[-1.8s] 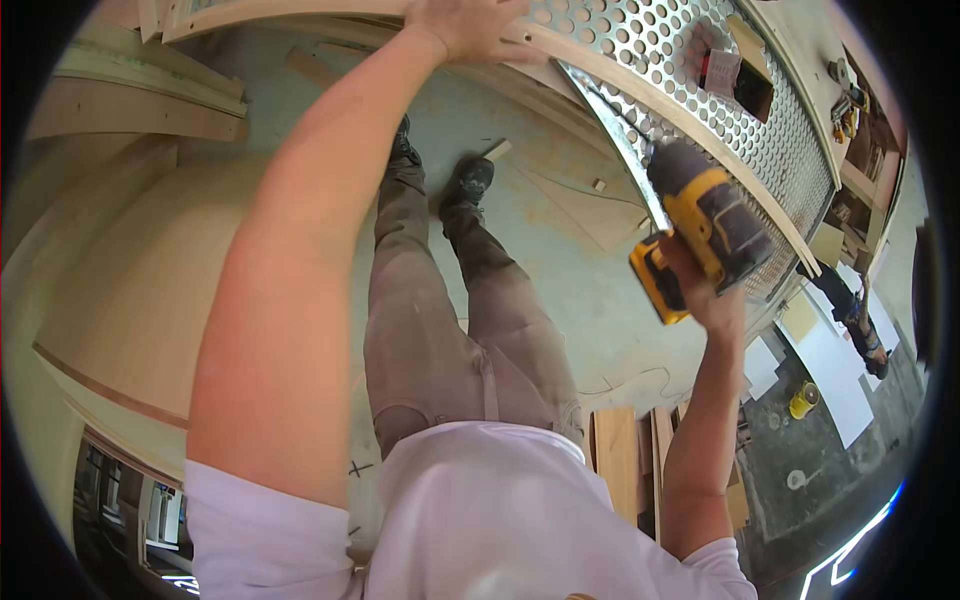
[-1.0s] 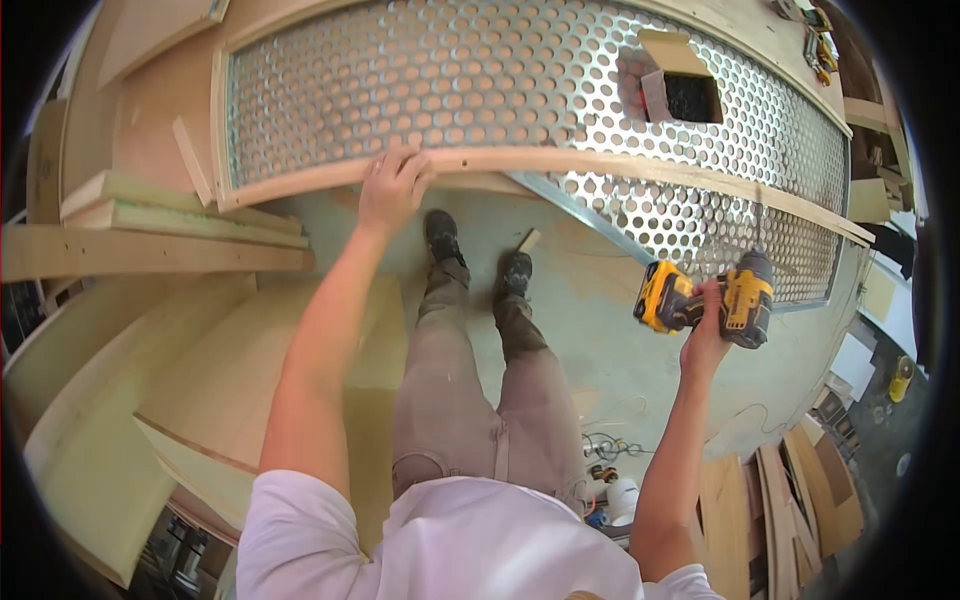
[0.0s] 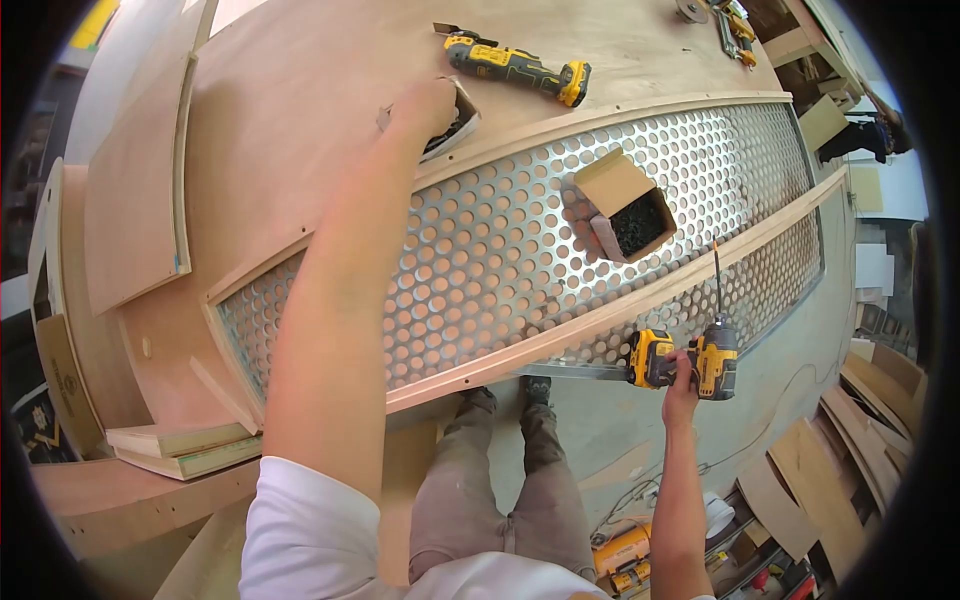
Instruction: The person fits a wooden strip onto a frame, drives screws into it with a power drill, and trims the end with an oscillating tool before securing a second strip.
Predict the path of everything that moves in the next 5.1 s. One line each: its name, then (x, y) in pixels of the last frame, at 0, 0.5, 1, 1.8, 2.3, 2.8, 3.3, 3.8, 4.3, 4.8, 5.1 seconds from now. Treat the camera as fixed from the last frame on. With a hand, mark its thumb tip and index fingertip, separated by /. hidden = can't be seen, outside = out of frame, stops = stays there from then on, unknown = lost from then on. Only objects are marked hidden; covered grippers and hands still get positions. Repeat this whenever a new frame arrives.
yellow and black cordless drill: (708, 361) (707, 363) (706, 363) (706, 363) (708, 359) (710, 354) (619, 479) (511, 499) (408, 498) (385, 499) (355, 494)
small dark screw: hidden hidden hidden hidden hidden hidden hidden (393, 455) (366, 425) (363, 425) (317, 468)
left hand: (441, 110)/(442, 104) (432, 119)/(428, 120) (456, 105)/(450, 99) (446, 135)/(450, 127) unknown

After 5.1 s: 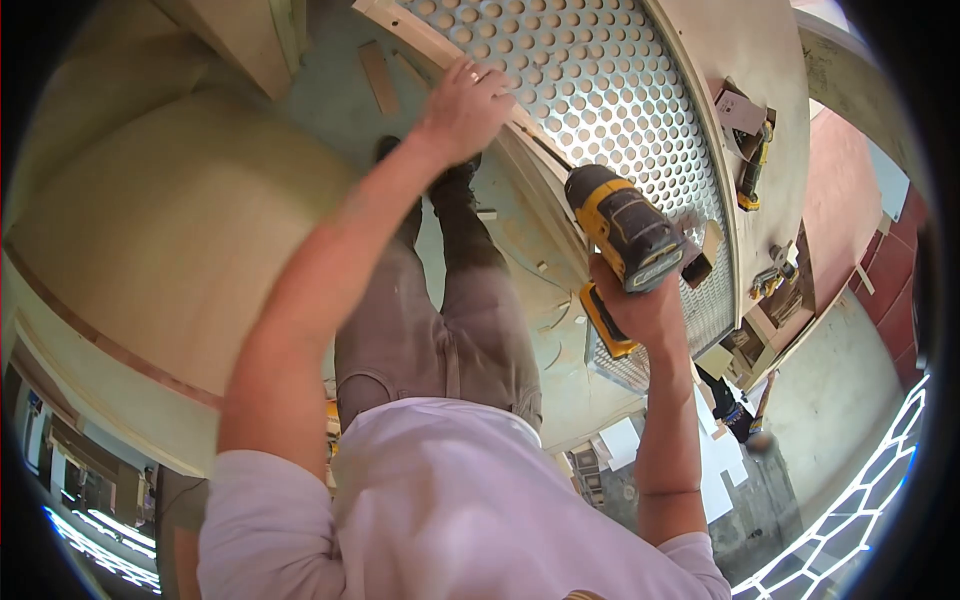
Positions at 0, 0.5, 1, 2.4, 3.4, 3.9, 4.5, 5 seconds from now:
yellow and black cordless drill: (622, 232) (630, 226) (639, 221) (595, 225) (585, 221) (588, 216) stops
small dark screw: (526, 126) (514, 125) (511, 119) (530, 103) stops
left hand: (499, 107)/(506, 94) (487, 107)/(506, 97) (479, 93)/(500, 81) (525, 47)/(502, 49) stops
right hand: (598, 262)/(610, 231) (597, 262)/(607, 226) (603, 257)/(613, 229) (574, 254)/(602, 219) (573, 252)/(601, 221) (571, 248)/(599, 217) (575, 246)/(602, 215) (577, 244)/(603, 210)

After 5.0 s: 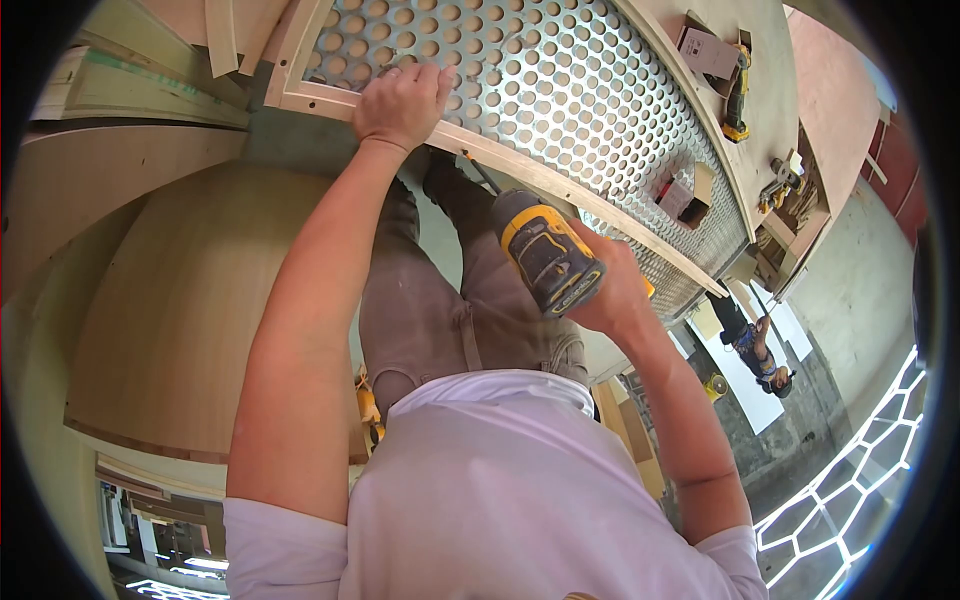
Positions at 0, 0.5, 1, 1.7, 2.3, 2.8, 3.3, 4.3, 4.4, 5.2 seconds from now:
yellow and black cordless drill: (545, 255) (560, 269) (598, 286) (615, 284) (615, 277) (624, 279) (621, 276) (615, 288) (617, 287) (622, 350)
left hand: (450, 74)/(427, 83) (447, 71)/(426, 82) (528, 159)/(500, 164) (574, 260)/(488, 212) (573, 254)/(490, 206) (575, 253)/(499, 203) (567, 242)/(491, 195) (572, 241)/(493, 194) (576, 242)/(497, 196) (471, 141)/(459, 130)
right hand: (538, 287)/(559, 247) (543, 290)/(559, 248) (542, 298)/(559, 254) (545, 292)/(559, 258) (543, 291)/(557, 253) (550, 289)/(561, 253) (552, 279)/(558, 246) (537, 280)/(550, 241) (540, 284)/(550, 242) (582, 355)/(585, 351)

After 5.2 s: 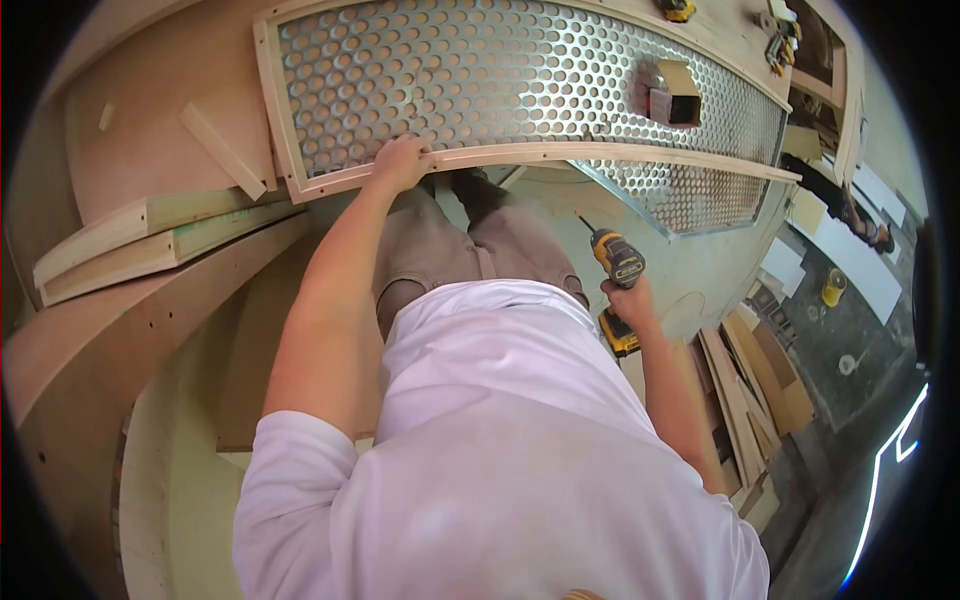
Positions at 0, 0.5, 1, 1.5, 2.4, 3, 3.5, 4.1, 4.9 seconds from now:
yellow and black cordless drill: (618, 267) (615, 316) (661, 296) (687, 269) (767, 131) (745, 120) stops
yellow and black oscillating multi-tool: (677, 7) (677, 7) (677, 7) (677, 7) (677, 7) (677, 7) (677, 7) outside (665, 249)
left hand: (436, 159)/(427, 154) (441, 156)/(428, 151) (549, 158)/(531, 145) (569, 126)/(539, 140) (557, 116)/(535, 134) (547, 118)/(530, 132) (545, 121)/(533, 133) (544, 121)/(531, 135) (548, 118)/(523, 123)
right hand: (606, 284)/(611, 280) (597, 327)/(595, 328) (644, 305)/(645, 310) (670, 276)/(670, 273) (749, 116)/(747, 114) (724, 105)/(724, 101) (668, 88)/(666, 97) outside (652, 260)/(647, 250)

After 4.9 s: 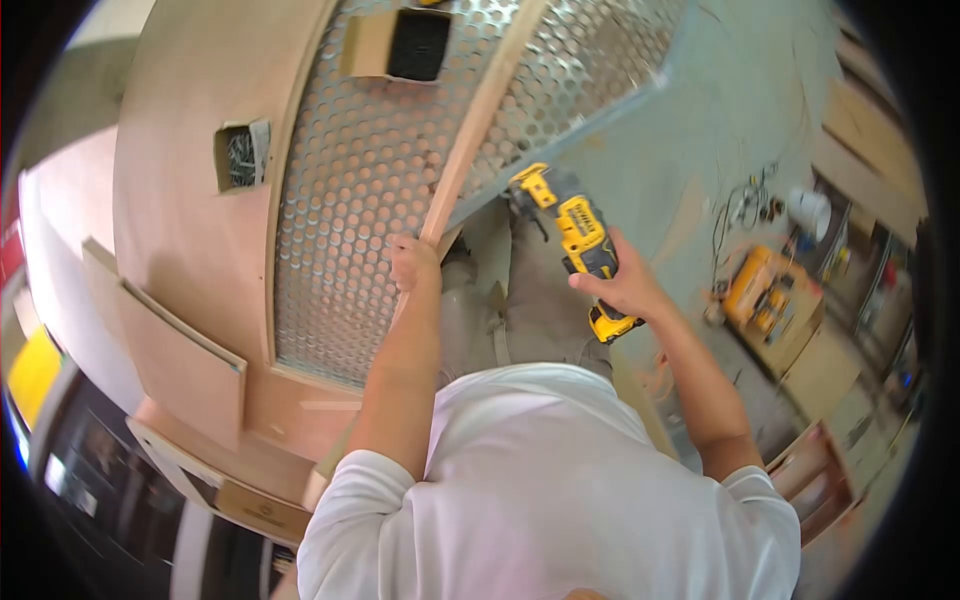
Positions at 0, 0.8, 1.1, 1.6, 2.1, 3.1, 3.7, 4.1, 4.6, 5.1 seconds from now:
yellow and black oscillating multi-tool: (582, 240) (579, 323) (587, 330) (582, 322) (562, 308) (546, 294) (570, 305) (579, 318) (573, 318) (582, 324)
left hand: (396, 236)/(403, 246) (423, 245)/(427, 233) (420, 245)/(420, 231) (427, 248)/(420, 231) (430, 263)/(415, 239) (430, 256)/(417, 236) (432, 256)/(421, 232) (434, 252)/(420, 228) (435, 247)/(423, 223) (431, 244)/(422, 223)
right hand: (573, 279)/(588, 237) (569, 340)/(577, 336) (576, 344)/(585, 340) (568, 344)/(584, 337) (551, 338)/(569, 327) (538, 322)/(559, 307) (560, 335)/(580, 318) (566, 353)/(588, 329) (560, 356)/(583, 331) (571, 359)/(591, 341)

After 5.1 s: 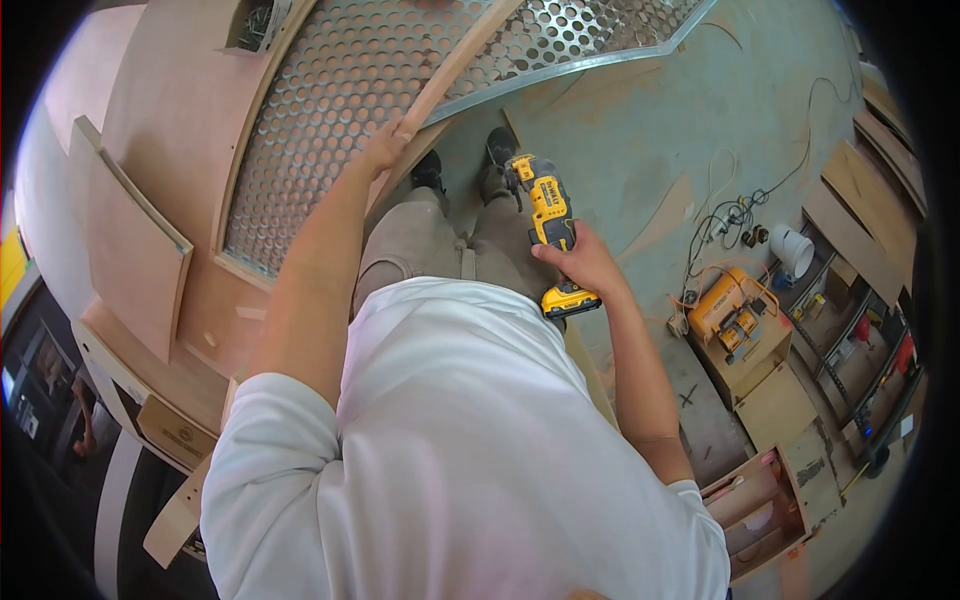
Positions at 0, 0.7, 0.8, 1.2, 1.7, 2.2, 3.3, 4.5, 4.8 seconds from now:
yellow and black oscillating multi-tool: (552, 222) (530, 223) (530, 222) (526, 218) (518, 210) (518, 213) (481, 179) (457, 153) (457, 156)
left hand: (409, 135)/(406, 119) (413, 135)/(409, 114) (414, 136)/(409, 115) (419, 141)/(410, 133) (429, 145)/(417, 140) (438, 149)/(420, 142) (416, 143)/(407, 125) (410, 132)/(404, 118) (412, 130)/(405, 118)
right hand: (536, 248)/(560, 243) (512, 256)/(541, 239) (511, 257)/(542, 239) (510, 259)/(550, 222) (503, 249)/(540, 207) (505, 256)/(541, 221) (463, 211)/(505, 188) (430, 175)/(487, 145) (431, 180)/(490, 154)

